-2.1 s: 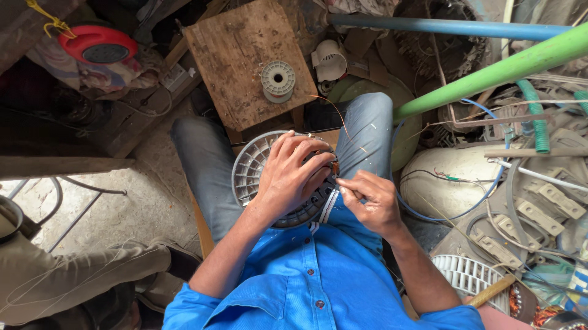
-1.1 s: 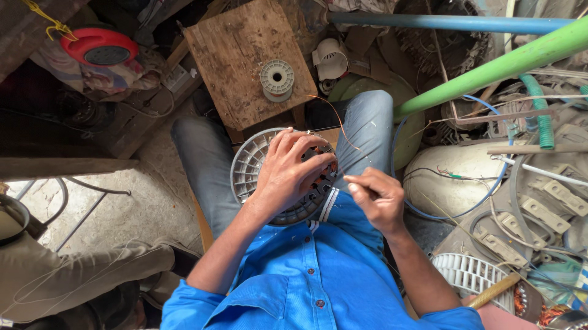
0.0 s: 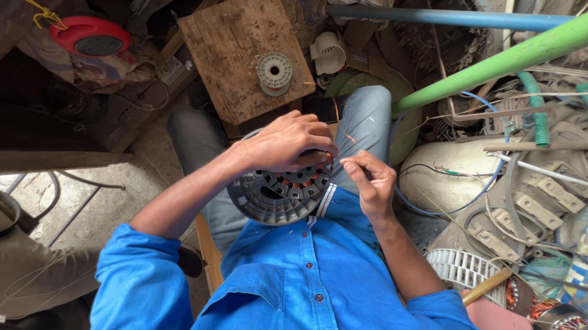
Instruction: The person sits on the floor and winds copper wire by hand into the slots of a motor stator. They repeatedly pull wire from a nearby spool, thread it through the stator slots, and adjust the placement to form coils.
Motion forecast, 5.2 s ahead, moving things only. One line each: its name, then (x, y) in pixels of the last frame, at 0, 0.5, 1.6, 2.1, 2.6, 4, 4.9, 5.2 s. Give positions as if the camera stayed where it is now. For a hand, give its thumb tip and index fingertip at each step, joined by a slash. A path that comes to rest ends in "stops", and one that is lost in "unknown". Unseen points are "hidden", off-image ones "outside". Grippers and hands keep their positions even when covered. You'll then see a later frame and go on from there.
thin copper wire: (337, 117) (334, 110) (335, 110) (330, 114) (349, 81) (336, 103) (328, 93) (334, 78)
left hand: (322, 164)/(331, 156) (317, 144)/(320, 138) (309, 165)/(323, 153) (304, 169)/(318, 155) (287, 156)/(286, 145) (315, 161)/(317, 148) (309, 167)/(320, 154) (305, 167)/(319, 155)
right hand: (347, 165)/(342, 163) (331, 160)/(329, 153) (335, 157)/(335, 155) (324, 157)/(320, 155) (321, 136)/(317, 129) (330, 157)/(331, 149) (317, 140)/(310, 132) (322, 132)/(320, 126)

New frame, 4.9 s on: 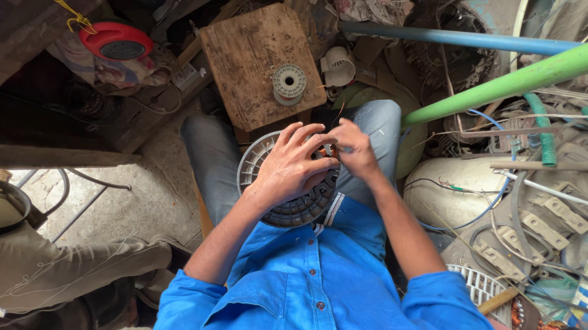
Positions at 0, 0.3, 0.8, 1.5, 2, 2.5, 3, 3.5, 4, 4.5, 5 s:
thin copper wire: (343, 105) (351, 91) (344, 104) (339, 104) (345, 93) (357, 88) (365, 59) (395, 95) (403, 49) (374, 113) (369, 117)
left hand: (323, 174)/(335, 163) (319, 175)/(334, 164) (325, 167)/(331, 150) (330, 165)/(338, 150) (328, 167)/(336, 152) (328, 166)/(335, 151) (328, 166)/(336, 152) (327, 168)/(337, 153) (326, 172)/(341, 158) (324, 177)/(340, 166) (325, 176)/(336, 166)
right hand: (330, 149)/(324, 142) (337, 141)/(335, 136) (340, 153)/(338, 148) (344, 110)/(352, 86) (303, 58)/(302, 56) (298, 50)/(291, 46) (375, 16)/(367, 3) (418, 82)/(424, 73) (340, 161)/(345, 149) (348, 166)/(351, 161) (340, 162)/(340, 158)

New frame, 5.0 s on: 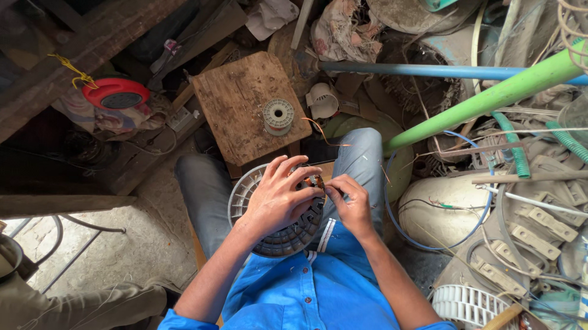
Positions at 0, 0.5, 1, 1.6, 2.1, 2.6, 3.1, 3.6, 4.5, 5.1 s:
motor stator with copper coils: (296, 195) (297, 195) (308, 193) stops
thin copper wire: (347, 145) (350, 153) (347, 151) (347, 150) (350, 150) (367, 143) (373, 127) (375, 126) (363, 142) (355, 144)
left hand: (311, 202)/(319, 192) (313, 214)/(317, 175) (322, 227)/(331, 181) (324, 226)/(331, 183) (322, 227)/(330, 183) (320, 227)/(330, 182) (319, 227)/(328, 183) (319, 228)/(331, 193) stops
right hand: (325, 188)/(325, 185) (322, 190)/(319, 188) (333, 188)/(328, 185) (335, 204)/(330, 200) (338, 213)/(336, 208) (340, 211)/(339, 207) (336, 193)/(337, 187) (340, 189)/(339, 185) (336, 210)/(333, 206) (341, 216)/(339, 211)

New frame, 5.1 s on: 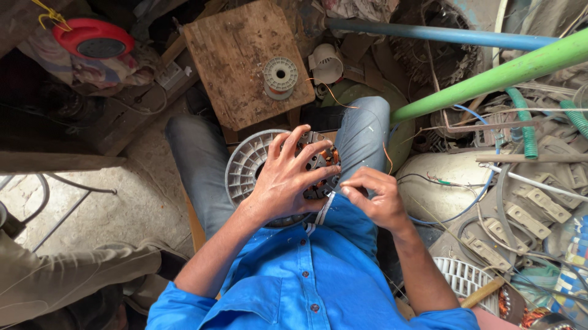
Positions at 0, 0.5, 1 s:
thin copper wire: (367, 113) (368, 93) (355, 106)
right hand: (345, 190)/(344, 185) (342, 166)/(342, 163) (344, 164)/(346, 162)

